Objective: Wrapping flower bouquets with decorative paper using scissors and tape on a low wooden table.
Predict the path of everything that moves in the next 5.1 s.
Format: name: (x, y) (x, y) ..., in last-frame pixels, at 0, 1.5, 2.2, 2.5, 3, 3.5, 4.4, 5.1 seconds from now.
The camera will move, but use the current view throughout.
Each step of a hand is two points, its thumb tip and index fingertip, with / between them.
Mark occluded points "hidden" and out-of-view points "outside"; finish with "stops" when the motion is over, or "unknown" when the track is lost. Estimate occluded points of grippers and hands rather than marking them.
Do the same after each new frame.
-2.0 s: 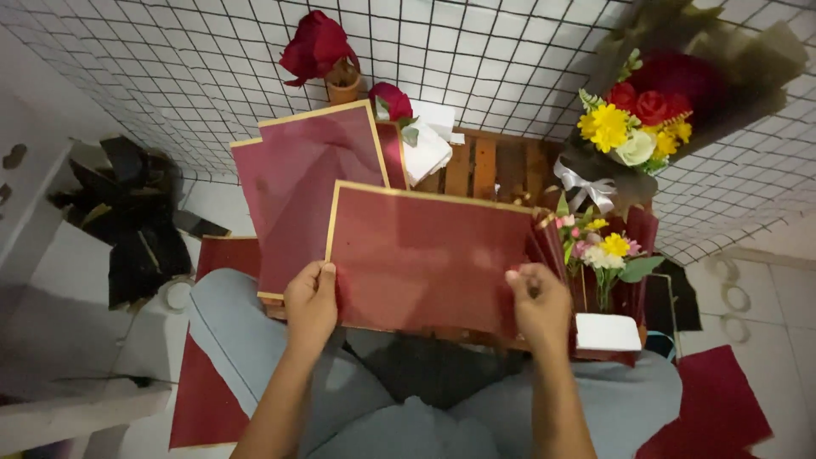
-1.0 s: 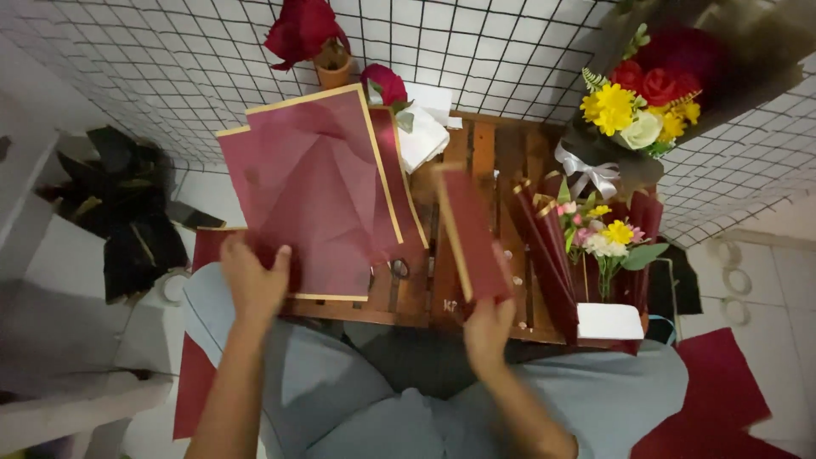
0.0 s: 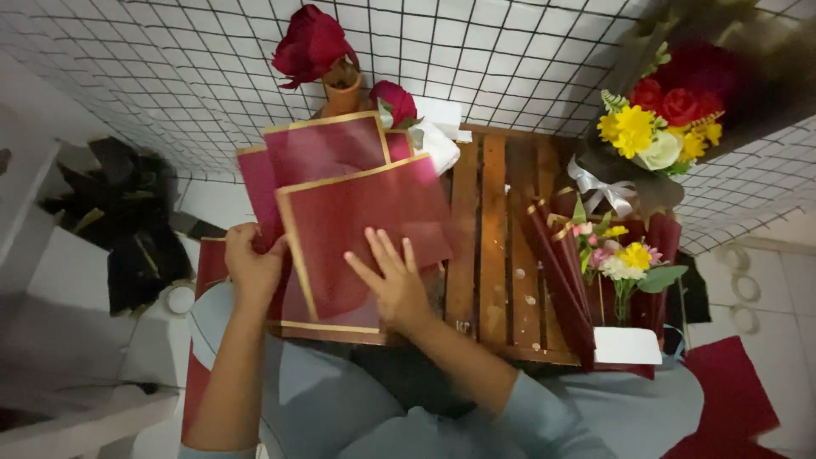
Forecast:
single maroon gold-edged wrapping sheet: (367, 233) (179, 222) (176, 215) (160, 227) (171, 238) (295, 274) (338, 266) (341, 262)
stack of maroon gold-edged wrapping sheets: (319, 166) (189, 195) (209, 231) (198, 238) (206, 245) (290, 242) (345, 253) (345, 248)
black-handled scissors: hidden (395, 265) (490, 237) (487, 226) (483, 226) (485, 234) (497, 232) (497, 232)
left hand: (284, 238)/(267, 236) (165, 290)/(156, 268) (188, 290)/(187, 273) (186, 298)/(192, 289) (198, 298)/(198, 281) (265, 284)/(243, 254) (280, 265)/(254, 242) (422, 329)/(424, 295)
right hand: (375, 279)/(346, 254) (396, 306)/(382, 267) (472, 268)/(483, 235) (470, 252)/(478, 223) (465, 243)/(482, 213) (459, 281)/(466, 252) (368, 332)/(370, 288) (459, 270)/(466, 235)

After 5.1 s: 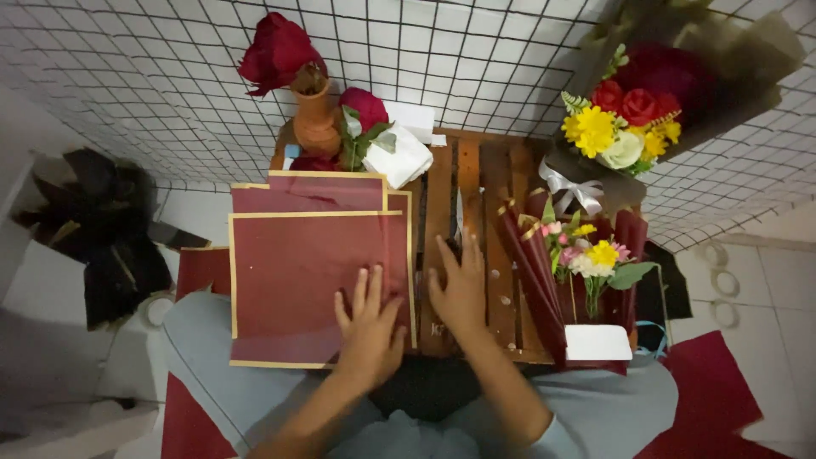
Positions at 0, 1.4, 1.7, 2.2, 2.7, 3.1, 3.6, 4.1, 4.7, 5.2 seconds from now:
single maroon gold-edged wrapping sheet: (319, 268) (319, 268) (319, 268) (310, 272) (371, 239) (490, 222) (463, 294) (447, 297) (460, 312) (464, 320)
left hand: (399, 333)/(399, 298) (398, 342)/(387, 290) (398, 340)/(387, 292) (397, 340)/(384, 292) (400, 340)/(377, 290) (395, 329)/(381, 287) (397, 344)/(393, 316) (407, 341)/(391, 301) (434, 359)/(441, 327) (444, 360)/(458, 331)
right hand: (433, 272)/(438, 237) (398, 286)/(410, 249) (391, 276)/(407, 254) (386, 254)/(397, 244) (445, 234)/(447, 235) (533, 261)/(544, 263) (414, 359)/(417, 346) (429, 369)/(428, 341) (450, 366)/(451, 357) (464, 372)/(471, 366)

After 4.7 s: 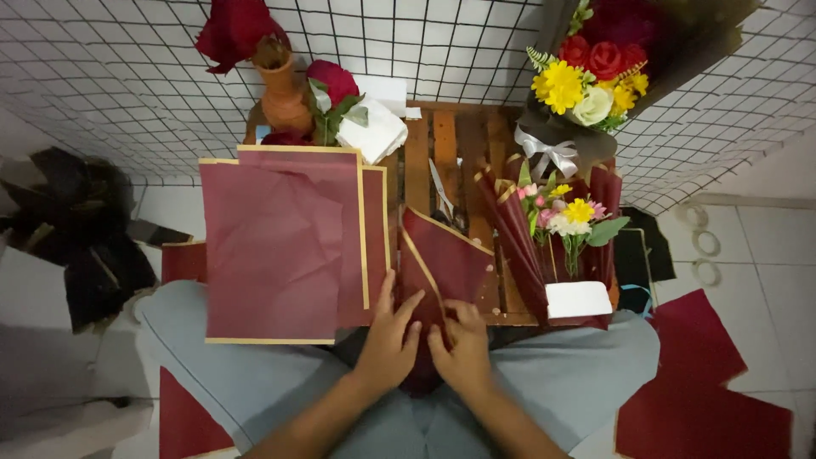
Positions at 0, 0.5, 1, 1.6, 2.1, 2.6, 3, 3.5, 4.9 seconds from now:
left hand: (417, 326)/(422, 294) (426, 325)/(439, 296) (414, 303)/(399, 264) (427, 290)/(411, 261) (428, 301)/(412, 263) (427, 297)/(417, 289) (416, 279)/(418, 275) (429, 310)/(406, 275) (327, 276)/(377, 267)
right hand: (434, 331)/(435, 323) (449, 337)/(455, 330) (455, 330)/(462, 327) (465, 338)/(474, 334) (455, 322)/(469, 333) (457, 325)/(466, 297) (451, 294)/(457, 304) (447, 276)/(448, 284) (460, 283)/(469, 274)

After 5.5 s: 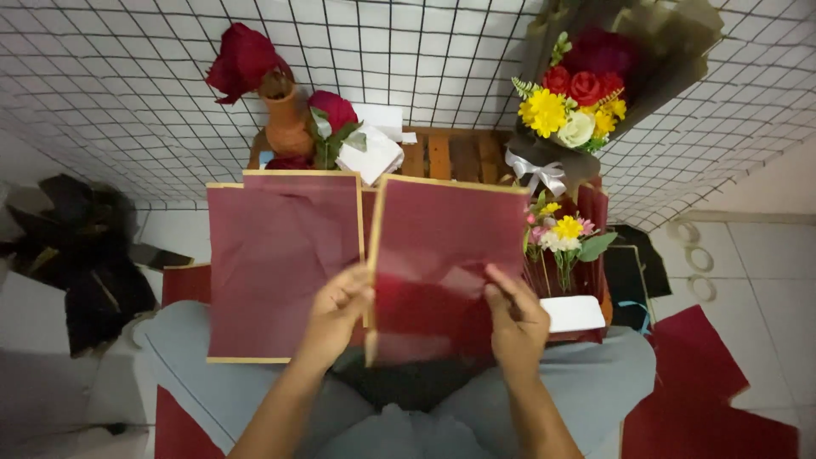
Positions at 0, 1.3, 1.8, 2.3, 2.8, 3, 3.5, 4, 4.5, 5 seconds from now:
single maroon gold-edged wrapping sheet: (446, 268) (434, 295) (440, 300) (442, 310) stops
black-handled scissors: (445, 218) (445, 218) (445, 218) (445, 218) (445, 218) (445, 218) (445, 218) (445, 218) (438, 214) (448, 189)
left hand: (368, 297)/(371, 269) (395, 311)/(381, 271) (401, 313)/(409, 288) (409, 315)/(417, 293) (426, 363)/(431, 331) (429, 373)/(433, 333) (423, 364)/(434, 330) (431, 346)/(438, 326) (432, 343)/(435, 325) (430, 328)/(430, 325)
right hand: (489, 293)/(490, 271) (417, 328)/(423, 327) (422, 337)/(419, 322) (453, 312)/(454, 309) (451, 318)/(450, 310) (450, 318)/(450, 309) (457, 324)/(455, 313) (461, 297)/(462, 297) (448, 237)/(454, 225) (454, 215)/(458, 191)

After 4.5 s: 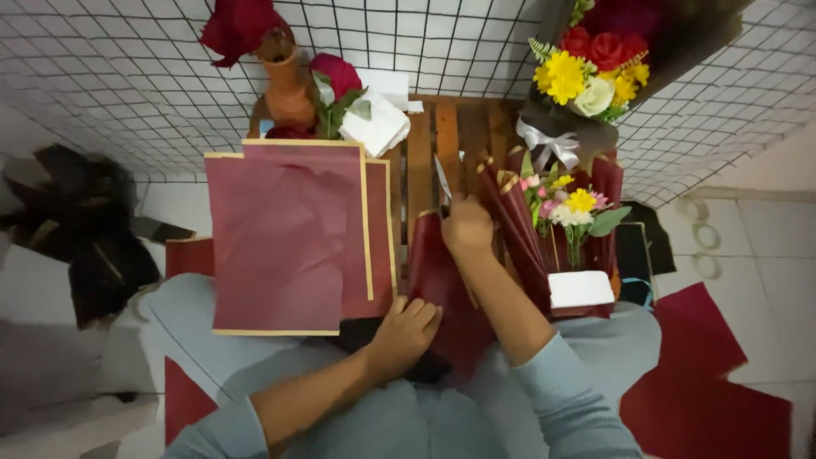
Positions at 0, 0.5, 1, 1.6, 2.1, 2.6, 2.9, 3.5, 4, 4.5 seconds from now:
single maroon gold-edged wrapping sheet: (446, 291) (450, 289) (446, 271) (439, 256) stops
stack of maroon gold-edged wrapping sheets: (296, 236) (296, 236) (296, 236) (298, 243) (299, 264) (315, 268) (320, 261) (317, 254) (292, 180) (417, 79)
black-handled scissors: (446, 191) (459, 164) (464, 274) stops
left hand: (437, 323)/(441, 305) (435, 307)/(435, 305) (428, 331)/(438, 294) (251, 250)/(229, 242) (254, 274)/(230, 254) (273, 273)/(258, 255) (268, 246)/(264, 235) (280, 255)/(254, 228) (257, 187)/(243, 166) (375, 102)/(357, 87)
right hand: (455, 217)/(460, 204) (463, 193)/(467, 168) (462, 297)/(471, 287) (344, 229)/(393, 181) (344, 255)/(359, 236) (350, 252)/(375, 237) (353, 242)/(374, 217) (372, 221)/(408, 186) (358, 190)/(392, 128) (460, 96)/(503, 38)

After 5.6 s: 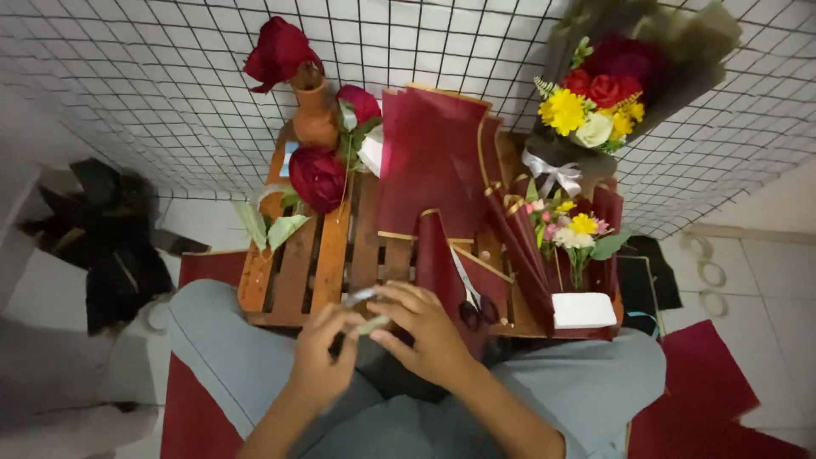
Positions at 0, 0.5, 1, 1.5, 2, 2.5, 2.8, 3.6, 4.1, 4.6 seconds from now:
roll of clear tape: (365, 310) (389, 335) (390, 324) (390, 329) (391, 331) (397, 296) (401, 301) (398, 290) (399, 297) (400, 301)
left hand: (352, 341)/(362, 324) (366, 349)/(377, 342) (372, 344)/(383, 337) (392, 344)/(388, 343) (392, 349)/(387, 349) (383, 321)/(386, 316) (400, 333)/(405, 317) (400, 327)/(405, 312) (401, 329)/(406, 317) (400, 336)/(406, 325)
right hand: (376, 338)/(370, 306) (408, 341)/(411, 341) (411, 346)/(405, 338) (403, 344)/(403, 344) (404, 348)/(404, 347) (404, 321)/(412, 284) (413, 319)/(414, 300) (412, 323)/(414, 287) (409, 313)/(411, 287) (415, 318)/(424, 295)

